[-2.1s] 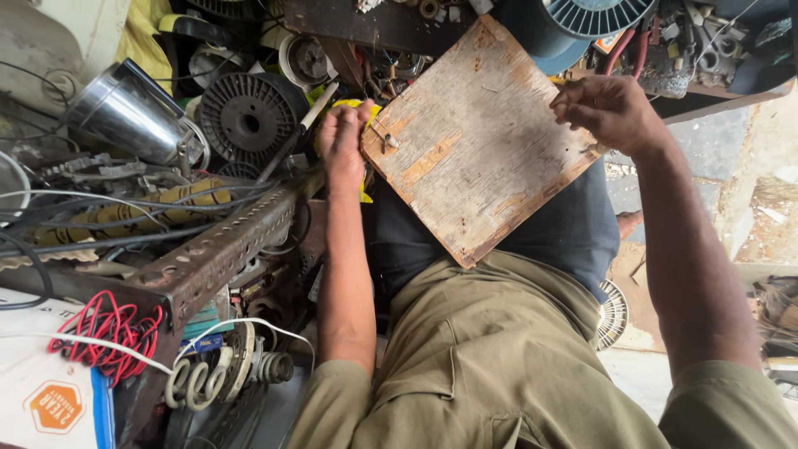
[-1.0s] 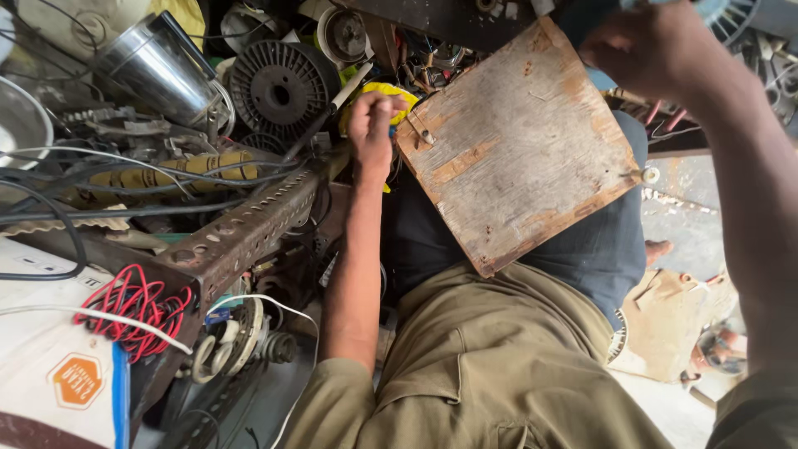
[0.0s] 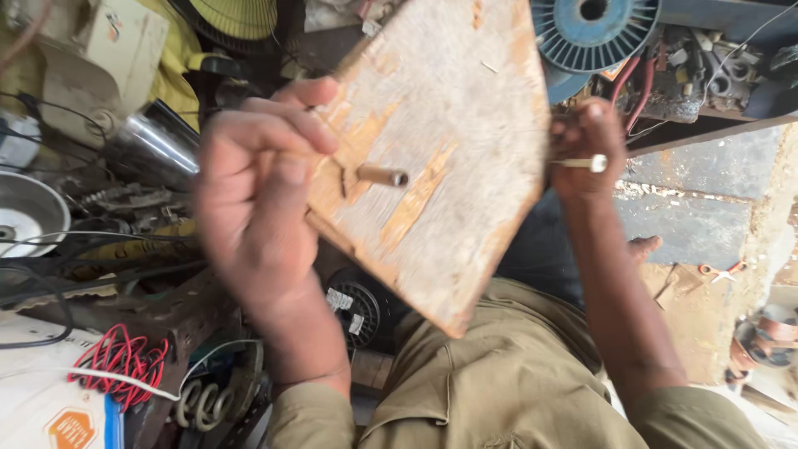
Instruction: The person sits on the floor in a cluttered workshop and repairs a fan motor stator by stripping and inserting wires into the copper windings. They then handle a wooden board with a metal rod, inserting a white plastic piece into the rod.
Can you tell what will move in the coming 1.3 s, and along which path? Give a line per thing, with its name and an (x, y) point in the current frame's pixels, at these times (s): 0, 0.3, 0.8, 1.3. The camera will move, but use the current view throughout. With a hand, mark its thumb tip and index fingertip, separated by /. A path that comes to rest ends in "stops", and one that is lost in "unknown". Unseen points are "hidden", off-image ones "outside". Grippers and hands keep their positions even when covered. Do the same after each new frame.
square plywood board with rod and white peg: (436, 156) (405, 169) (357, 161) (344, 177)
left hand: (301, 163)/(305, 162) (392, 213)/(363, 192) (226, 39)/(231, 55) (199, 62)/(207, 74)
right hand: (594, 111)/(583, 115) (517, 105)/(504, 107) (474, 131)/(456, 135) (456, 152)/(454, 155)

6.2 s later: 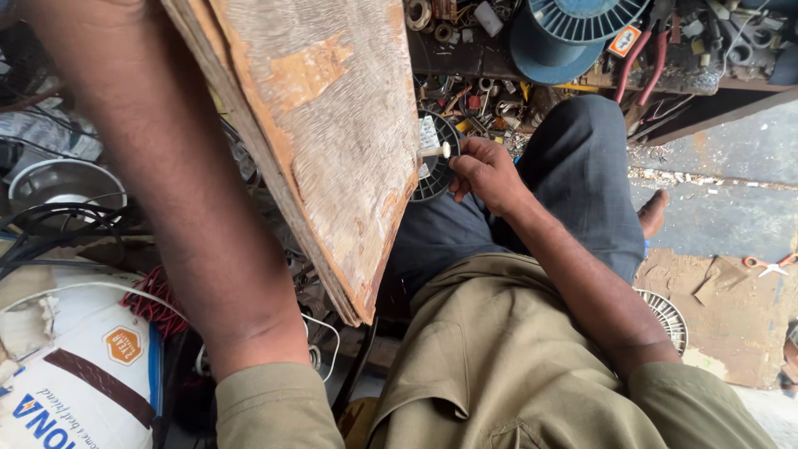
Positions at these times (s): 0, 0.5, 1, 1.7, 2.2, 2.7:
square plywood board with rod and white peg: hidden hidden (326, 154) (323, 151) (345, 133) (363, 119)
black plastic spool with white label: (429, 156) (417, 168) (417, 168) (417, 168) (459, 157) (483, 161)
right hand: (454, 159)/(448, 162) (449, 170)/(445, 171) (450, 139)/(453, 125) (427, 70)/(418, 96) (467, 111)/(461, 115) (494, 142)/(490, 122)

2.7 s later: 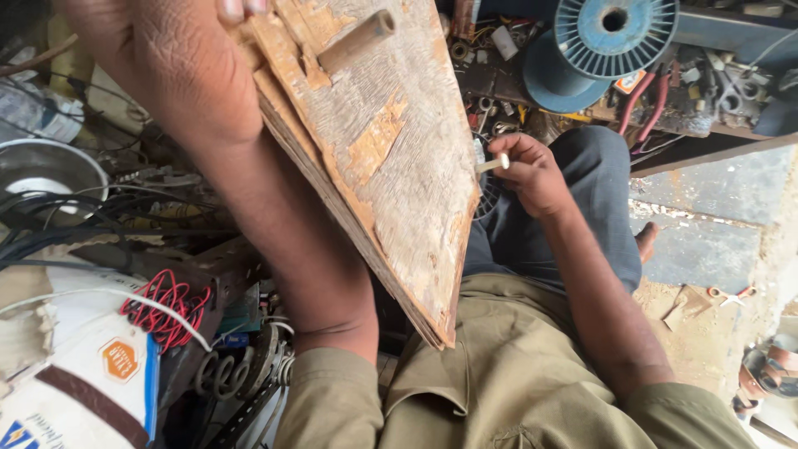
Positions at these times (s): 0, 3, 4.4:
square plywood board with rod and white peg: (380, 143) (353, 153) (310, 154)
left hand: outside (201, 19)/(213, 43) (195, 38)/(218, 60)

